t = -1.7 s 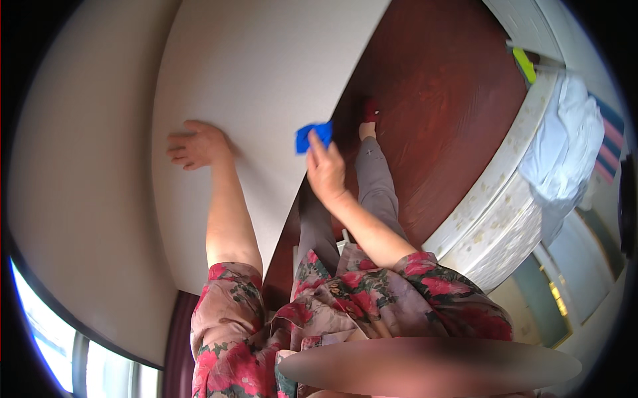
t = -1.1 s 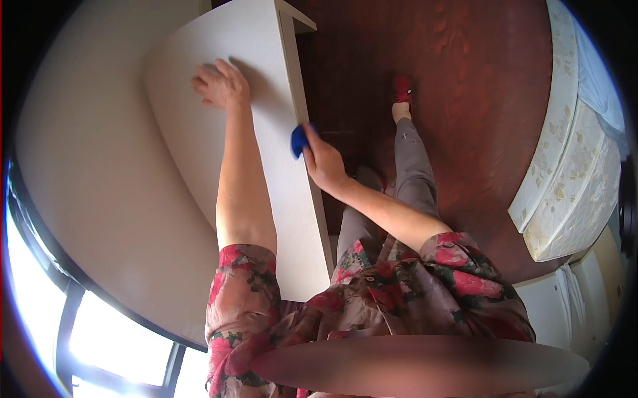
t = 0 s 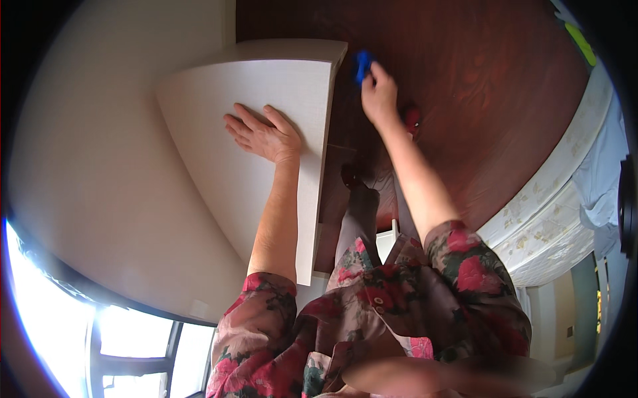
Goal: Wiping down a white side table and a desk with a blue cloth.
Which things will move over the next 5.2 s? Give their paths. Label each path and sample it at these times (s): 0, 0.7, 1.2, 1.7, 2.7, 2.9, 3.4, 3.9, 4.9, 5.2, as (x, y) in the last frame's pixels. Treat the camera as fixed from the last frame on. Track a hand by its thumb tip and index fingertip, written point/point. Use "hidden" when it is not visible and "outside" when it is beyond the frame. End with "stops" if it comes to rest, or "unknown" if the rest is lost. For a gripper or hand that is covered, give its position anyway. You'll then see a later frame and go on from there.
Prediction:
blue cloth: (363, 67) (296, 51) (318, 75) (342, 97) (284, 55) (372, 76) (249, 75) (216, 91) (343, 137) (324, 185)
left hand: (268, 107)/(234, 108) (281, 106)/(245, 105) (306, 121)/(270, 116) (220, 102)/(201, 116) (219, 108)/(205, 115) (219, 108)/(205, 115) (218, 110)/(202, 119) (211, 106)/(198, 115) (345, 199)/(321, 206) (349, 196)/(326, 189)
right hand: (362, 78)/(360, 69) (296, 50)/(301, 47) (311, 80)/(328, 71) (344, 88)/(345, 93) (284, 62)/(286, 60) (366, 76)/(372, 74) (252, 73)/(249, 70) (221, 93)/(213, 87) (380, 157)/(352, 155) (361, 198)/(347, 200)

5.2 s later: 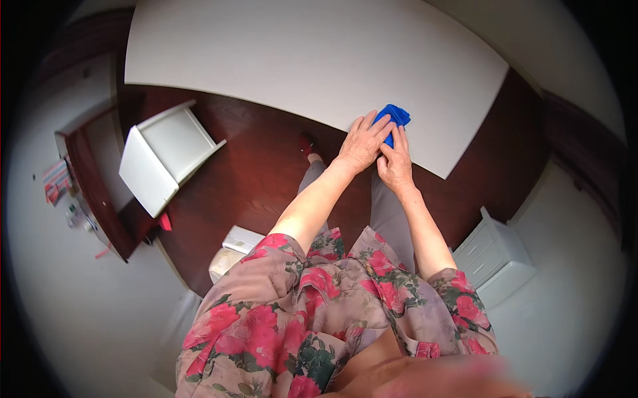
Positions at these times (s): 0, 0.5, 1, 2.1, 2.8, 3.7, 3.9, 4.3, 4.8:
blue cloth: (392, 121) (313, 122) (334, 104) hidden (190, 78) (185, 72) (171, 74) (151, 73) (188, 63)
left hand: (379, 142)/(390, 124) (313, 134)/(306, 124) (338, 104)/(327, 107) (231, 78)/(240, 69) (183, 83)/(191, 74) (178, 76)/(190, 70) (166, 76)/(179, 69) (146, 79)/(156, 74) (183, 68)/(192, 65)
right hand: (382, 155)/(375, 141) (313, 61)/(301, 44) (292, 48)/(282, 36) unknown

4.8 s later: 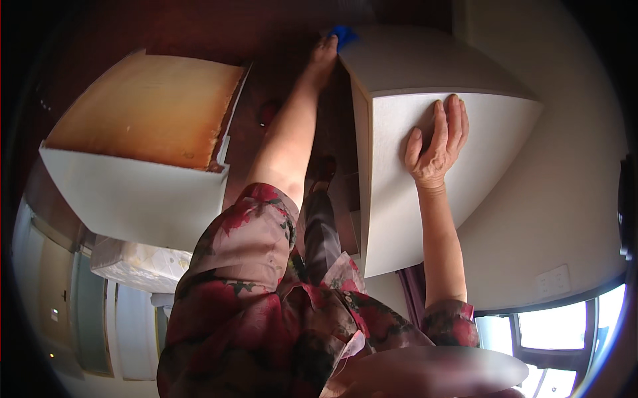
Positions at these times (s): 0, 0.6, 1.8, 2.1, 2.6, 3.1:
blue cloth: (341, 37) (429, 88) (510, 95) (453, 67) (455, 60) (338, 55)
left hand: (334, 37)/(333, 35) (434, 90)/(435, 82) (517, 103)/(506, 84) (454, 76)/(442, 61) (456, 67)/(450, 57) (344, 58)/(333, 56)
right hand: (418, 125)/(438, 99) (419, 124)/(438, 102) (493, 147)/(511, 145) (495, 164)/(510, 161) stops

